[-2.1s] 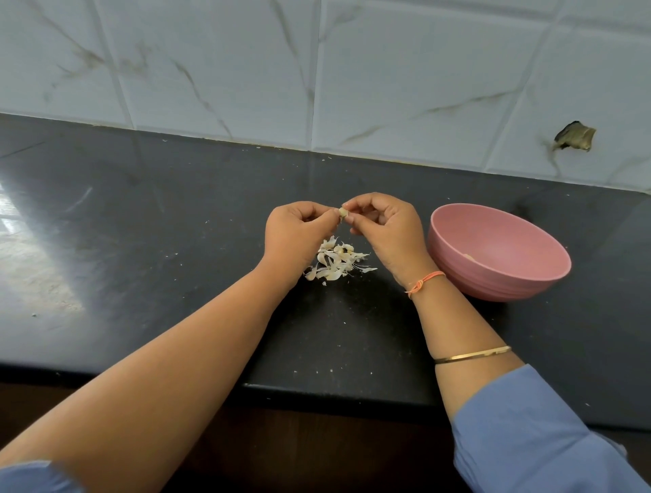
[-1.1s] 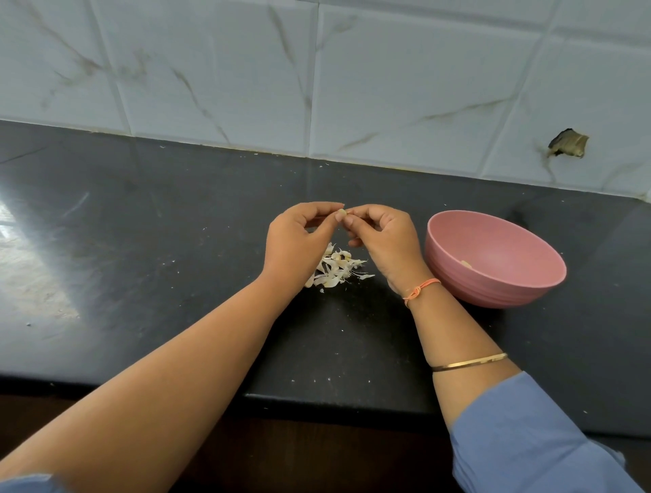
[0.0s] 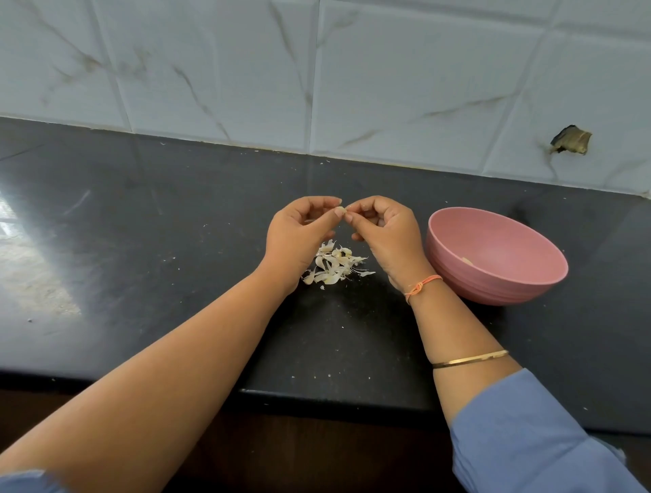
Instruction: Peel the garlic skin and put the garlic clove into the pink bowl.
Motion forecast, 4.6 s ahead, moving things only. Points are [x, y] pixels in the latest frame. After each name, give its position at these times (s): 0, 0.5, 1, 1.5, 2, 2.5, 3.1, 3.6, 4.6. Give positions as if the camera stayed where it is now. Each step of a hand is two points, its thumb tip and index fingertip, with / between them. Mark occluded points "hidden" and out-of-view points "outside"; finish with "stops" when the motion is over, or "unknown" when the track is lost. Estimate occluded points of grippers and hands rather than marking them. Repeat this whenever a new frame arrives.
small garlic clove: [341, 211] [330, 208] [337, 214] [337, 218] [336, 216] [341, 216] [345, 210] [336, 215] [324, 216]
left hand: [341, 209]/[340, 201] [333, 209]/[324, 187] [338, 214]/[330, 193] [342, 220]/[329, 195] [335, 216]/[315, 199] [330, 222]/[309, 209] [329, 212]/[340, 210] [333, 213]/[338, 216] [315, 212]/[319, 220]

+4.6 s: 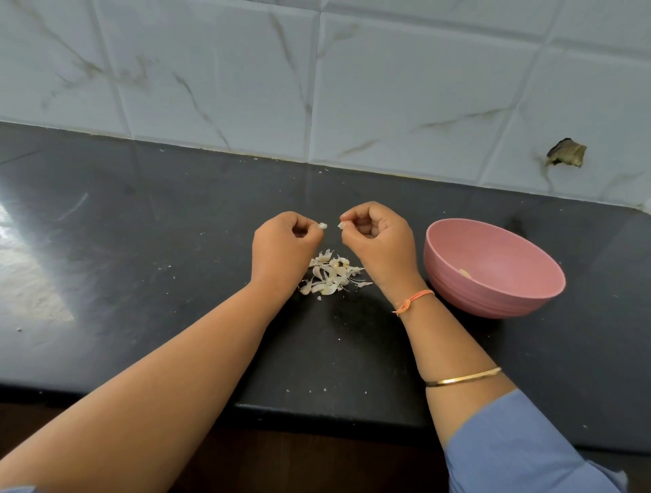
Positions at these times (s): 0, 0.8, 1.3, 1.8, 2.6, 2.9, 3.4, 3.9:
small garlic clove: [322, 226] [338, 222] [344, 222] [340, 225] [339, 224] [340, 224] [333, 224] [339, 222]
left hand: [313, 221]/[317, 229] [333, 220]/[337, 221] [332, 220]/[337, 220] stops

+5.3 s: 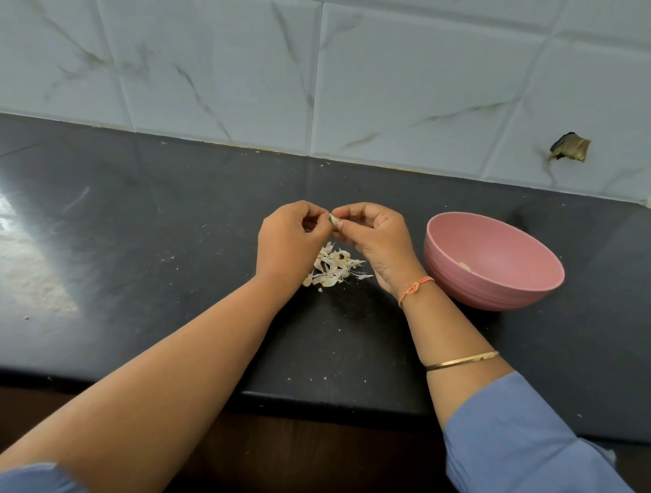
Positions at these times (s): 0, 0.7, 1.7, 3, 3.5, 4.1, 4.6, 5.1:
left hand: [324, 211]/[330, 216] [323, 214]/[335, 211] [334, 211]/[337, 217] [332, 210]/[331, 203] [329, 212]/[331, 200] [317, 222]/[341, 219] [336, 213]/[345, 220] [322, 209]/[329, 227]
right hand: [335, 223]/[333, 214] [338, 221]/[343, 211] [336, 220]/[338, 210] [336, 216]/[341, 204] [339, 216]/[339, 205] [336, 223]/[341, 213] [333, 221]/[345, 211] [328, 224]/[325, 213]

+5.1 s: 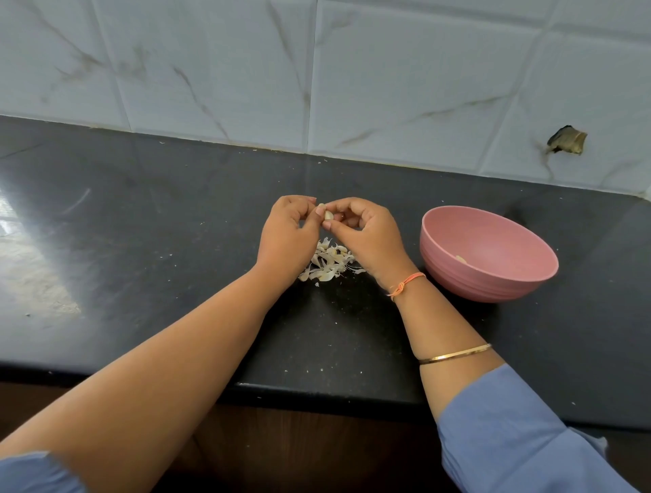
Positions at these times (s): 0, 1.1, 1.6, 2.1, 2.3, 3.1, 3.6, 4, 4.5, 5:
small garlic clove: [329, 215] [356, 223] [352, 217] [348, 212] [347, 209] [351, 213] [354, 215] hidden hidden hidden
left hand: [318, 205]/[325, 223] [306, 197]/[315, 212] [306, 197]/[316, 210] [305, 196]/[315, 209] [307, 196]/[315, 208] [304, 195]/[312, 207] [304, 196]/[312, 207] [305, 194]/[313, 206] [304, 195]/[312, 207] [310, 192]/[320, 206]
right hand: [324, 219]/[321, 209] [357, 191]/[338, 223] [358, 202]/[356, 225] [349, 207]/[337, 208] [347, 209]/[336, 204] [351, 207]/[342, 215] [369, 191]/[335, 210] [342, 212]/[340, 207] [350, 194]/[345, 226] [338, 219]/[332, 208]

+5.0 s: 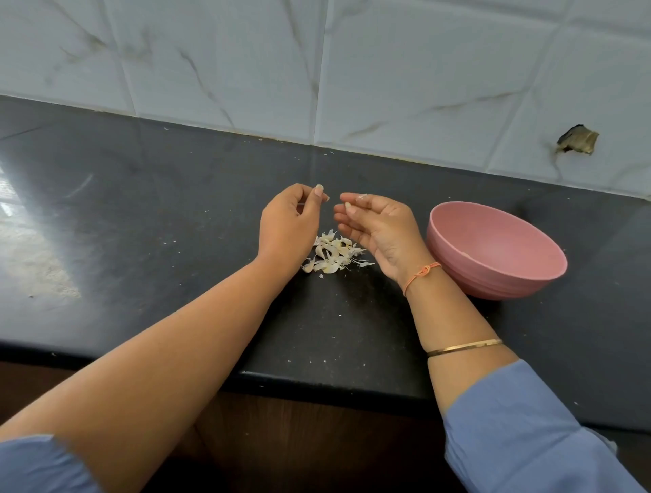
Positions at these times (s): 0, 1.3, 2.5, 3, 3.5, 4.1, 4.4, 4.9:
small garlic clove with papery skin: hidden hidden hidden hidden [337, 215] [347, 212] stops
left hand: [317, 183]/[326, 197] [308, 184]/[323, 192] [321, 208]/[329, 198] [297, 210]/[320, 194] [315, 195]/[318, 188] [328, 205]/[333, 196] [327, 204]/[333, 197] [321, 203]/[328, 198]
right hand: [345, 211]/[339, 199] [336, 203]/[333, 207] [351, 207]/[343, 213] [308, 247]/[324, 246] [334, 211]/[335, 220] [347, 199]/[344, 206] [354, 206]/[356, 206] [366, 223]/[362, 224]

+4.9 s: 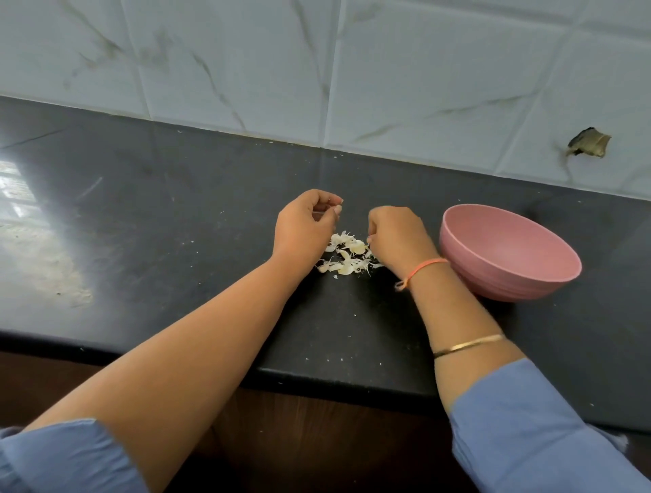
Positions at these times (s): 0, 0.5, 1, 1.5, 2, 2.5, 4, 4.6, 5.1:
left hand: [335, 205]/[342, 200] [346, 204]/[353, 209] [353, 207]/[357, 206] [352, 210]/[358, 212] [348, 208]/[354, 212] [349, 202]/[343, 222] [348, 209]/[356, 214] [348, 209]/[354, 218] [344, 210]/[351, 218]
right hand: [379, 224]/[375, 226] [362, 208]/[360, 205] [363, 211]/[360, 210] [362, 213]/[356, 211] [357, 208]/[354, 204] [365, 202]/[366, 199] [360, 216]/[355, 210] [363, 212]/[357, 206] [362, 208]/[358, 199]

